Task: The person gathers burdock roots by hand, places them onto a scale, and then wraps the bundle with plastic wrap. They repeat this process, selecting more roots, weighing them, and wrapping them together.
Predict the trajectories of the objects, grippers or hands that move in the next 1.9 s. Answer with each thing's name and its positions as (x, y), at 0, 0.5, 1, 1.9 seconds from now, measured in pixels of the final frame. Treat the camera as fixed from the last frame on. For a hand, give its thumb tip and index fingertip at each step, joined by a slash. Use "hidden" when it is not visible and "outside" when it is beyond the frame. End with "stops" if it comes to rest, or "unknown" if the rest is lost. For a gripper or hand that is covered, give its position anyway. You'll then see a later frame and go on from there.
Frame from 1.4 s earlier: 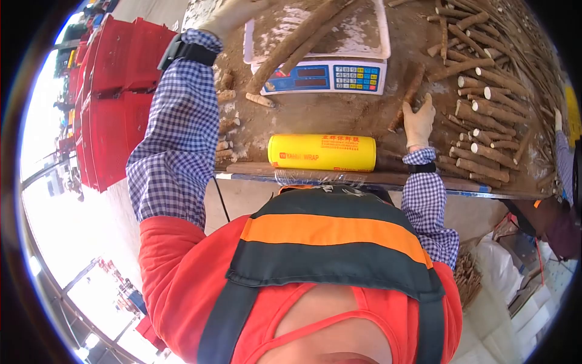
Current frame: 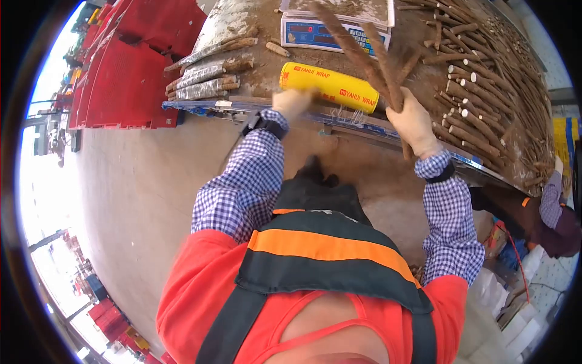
bundle of long burdock roots: (380, 75) (317, 139) (306, 145) (313, 151)
yellow plastic wrap roll: (329, 87) (313, 89) (316, 92) (319, 90)
left hand: (312, 96)/(304, 99) (305, 151)/(308, 130) (304, 164)/(301, 146) (300, 170)/(301, 156)
right hand: (390, 101)/(394, 87) (327, 144)/(320, 135) (319, 156)/(319, 149) (311, 170)/(316, 150)

